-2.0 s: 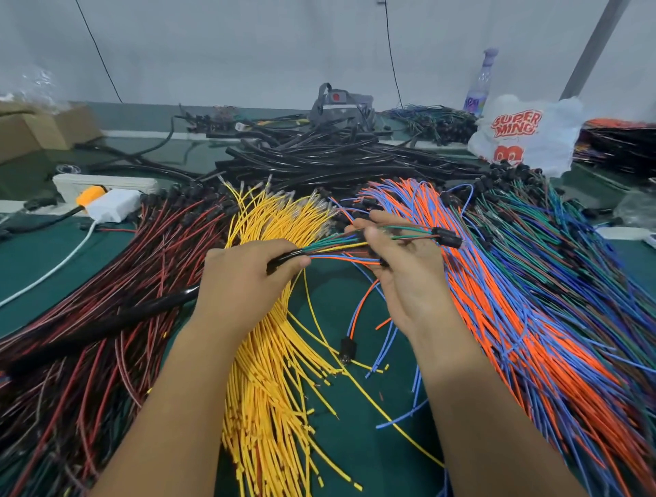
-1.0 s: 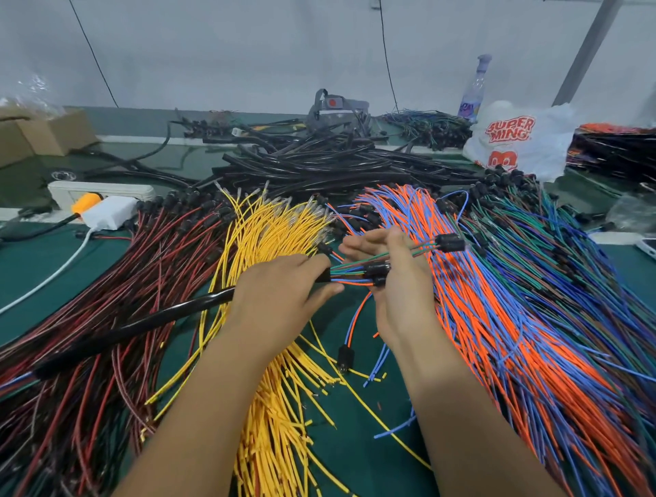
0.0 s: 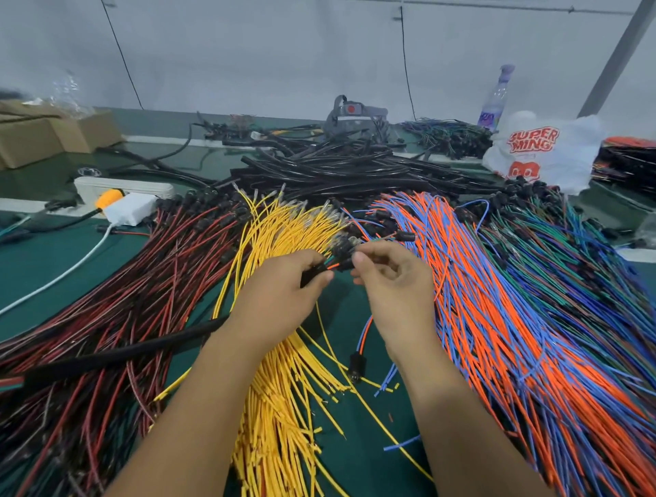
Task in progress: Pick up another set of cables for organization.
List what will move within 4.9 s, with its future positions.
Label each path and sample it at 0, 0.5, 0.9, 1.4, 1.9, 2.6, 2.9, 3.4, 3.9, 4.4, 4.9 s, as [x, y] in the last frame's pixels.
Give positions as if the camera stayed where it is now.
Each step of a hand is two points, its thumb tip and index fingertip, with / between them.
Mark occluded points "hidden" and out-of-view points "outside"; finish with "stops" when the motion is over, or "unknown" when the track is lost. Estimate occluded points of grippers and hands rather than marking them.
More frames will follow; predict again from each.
black-sleeved wire harness with connectors: [220, 324] [222, 309] [219, 337] [234, 333] [288, 239] outside hidden hidden hidden hidden hidden
bundle of multicolored wires: hidden hidden hidden hidden hidden hidden hidden hidden [173, 268] [269, 278] [264, 282]
left hand: [330, 269]/[329, 272] [330, 270]/[333, 261] [329, 253]/[323, 284] [335, 259]/[331, 284] [283, 252]/[276, 261] outside [118, 237]/[120, 226] [162, 240]/[165, 243] [182, 196]/[191, 190] [268, 232]/[277, 233] [254, 232]/[268, 233]
right hand: [355, 255]/[355, 250] [351, 254]/[350, 260] [372, 246]/[366, 244] [349, 256]/[358, 252] [363, 191]/[392, 178] [256, 250]/[244, 250] [265, 295]/[255, 290] [264, 298]/[253, 297] [268, 295]/[255, 293] [296, 297]/[314, 298] [348, 252]/[344, 260]

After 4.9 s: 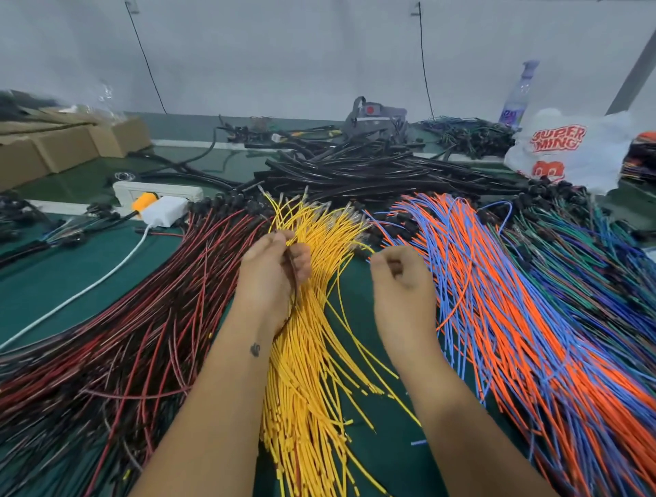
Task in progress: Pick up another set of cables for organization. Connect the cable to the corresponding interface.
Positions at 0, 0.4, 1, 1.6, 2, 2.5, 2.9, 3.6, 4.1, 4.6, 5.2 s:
bundle of multicolored wires: [292, 282] [279, 310] [369, 276] [314, 302] [335, 286] [340, 271] [346, 268] [277, 253] [208, 233] [473, 290] [485, 312]
left hand: [282, 235]/[295, 236] [300, 236]/[306, 234] [370, 271]/[390, 269] [324, 245]/[335, 256] [342, 254]/[361, 262] [346, 248]/[370, 254] [345, 242]/[362, 255] [256, 174]/[270, 184] [256, 130]/[254, 145] [481, 233]/[496, 249] [496, 256]/[511, 282]
right hand: [373, 254]/[370, 262] [280, 323]/[299, 339] [384, 246]/[393, 242] [383, 285]/[389, 277] [386, 287]/[394, 280] [395, 249]/[390, 243] [352, 270]/[343, 243] [386, 297]/[384, 300] [425, 244]/[427, 235] [582, 300]/[588, 310] [562, 283]/[585, 310]

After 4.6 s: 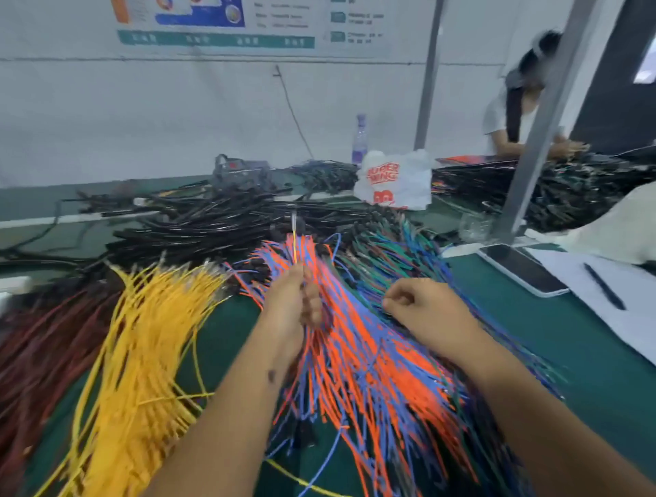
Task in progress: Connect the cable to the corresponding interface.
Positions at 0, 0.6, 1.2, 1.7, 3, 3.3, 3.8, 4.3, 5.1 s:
bundle of multicolored wires: [302, 318] [316, 334] [314, 332] [310, 336] [105, 386] [207, 345] [192, 362] [208, 367] [244, 333]
left hand: [303, 268]/[309, 281] [318, 284]/[328, 303] [313, 286]/[323, 307] [312, 287]/[322, 308] [148, 309]/[161, 322] [197, 303]/[214, 304] [193, 303]/[206, 302] [219, 307]/[234, 316] [238, 335]/[239, 359]
right hand: [383, 303]/[387, 310] [378, 292]/[394, 309] [403, 266]/[401, 275] [391, 280]/[399, 291] [238, 312]/[229, 296] [217, 322]/[209, 300] [190, 325]/[179, 310] [212, 308]/[216, 333] [267, 276]/[274, 296]

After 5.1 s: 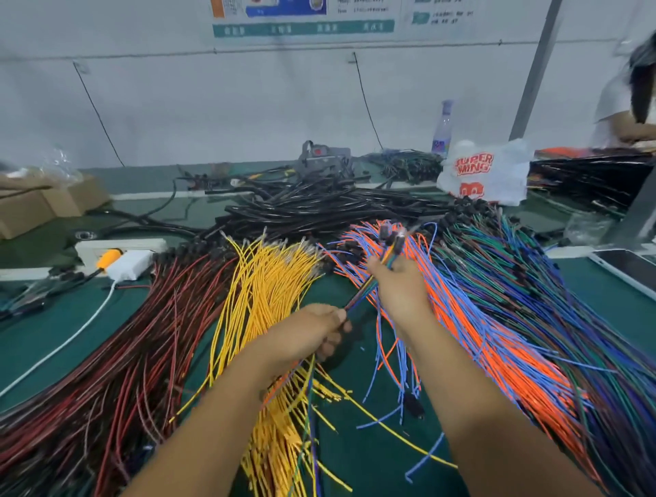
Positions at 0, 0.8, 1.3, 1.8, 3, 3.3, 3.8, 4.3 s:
bundle of multicolored wires: [348, 307] [372, 250] [384, 284] [413, 282] [404, 285] [399, 293] [413, 295] [418, 305]
left hand: [344, 309]/[348, 330] [308, 274]/[317, 270] [320, 310]/[319, 318] [303, 301]/[306, 316] [238, 264]/[275, 256] [237, 264]/[279, 249] [286, 301]/[292, 282] [278, 292]/[281, 280]
right hand: [369, 257]/[378, 277] [332, 240]/[333, 251] [330, 284]/[325, 312] [315, 292]/[313, 302] [307, 289]/[308, 295] [286, 306]/[286, 305] [301, 297]/[299, 295] [305, 297]/[302, 291]

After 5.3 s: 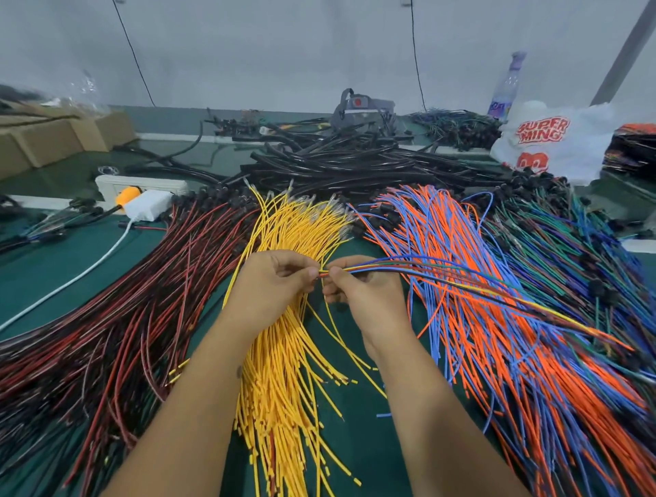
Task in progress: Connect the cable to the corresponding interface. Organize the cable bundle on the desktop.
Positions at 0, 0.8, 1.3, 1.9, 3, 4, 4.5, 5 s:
bundle of multicolored wires: [472, 283] [469, 306] [468, 319] [477, 299] [479, 299] [470, 305] [482, 292] [480, 305]
black sleeve tube: hidden hidden [357, 149] [238, 260] [236, 253] [218, 270] [228, 264] [226, 276]
left hand: [315, 270]/[320, 268] [322, 189]/[324, 173] [320, 155]/[325, 146] [235, 236]/[259, 225] [325, 254]/[336, 243] [325, 259]/[330, 241] [340, 275]/[343, 267] [338, 273]/[345, 251]

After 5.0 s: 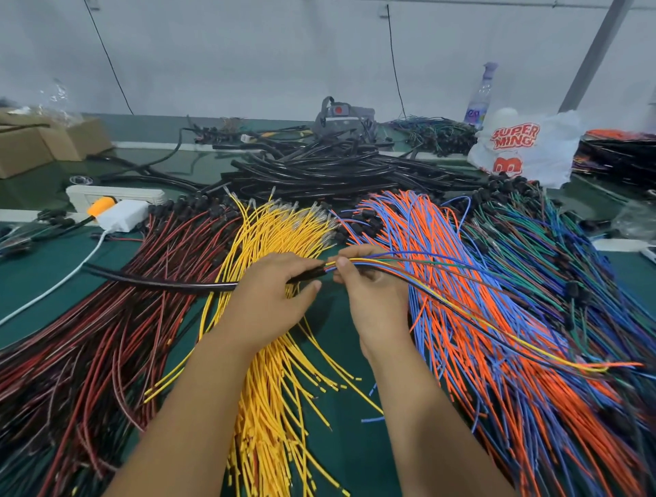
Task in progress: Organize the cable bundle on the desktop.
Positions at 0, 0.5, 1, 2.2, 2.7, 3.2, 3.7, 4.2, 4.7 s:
bundle of multicolored wires: [461, 307] [454, 309] [445, 305] [442, 278] [434, 281] [413, 257] [402, 267] [364, 260] [348, 267]
black sleeve tube: [205, 287] [191, 295] [190, 289] [208, 305] [202, 291] [213, 314] [213, 304] [177, 312] [199, 312]
left hand: [321, 280]/[327, 258] [314, 270]/[321, 250] [315, 273]/[322, 257] [332, 263]/[337, 276] [334, 281]/[329, 273] [332, 261]/[322, 282] [346, 279]/[341, 271] [317, 265]/[304, 277] [336, 279]/[330, 275]
right hand: [338, 261]/[338, 256] [332, 260]/[337, 253] [332, 265]/[335, 255] [352, 235]/[348, 249] [385, 234]/[362, 262] [380, 232]/[363, 237] [358, 233]/[327, 253] [391, 229]/[364, 245] [360, 234]/[348, 258]

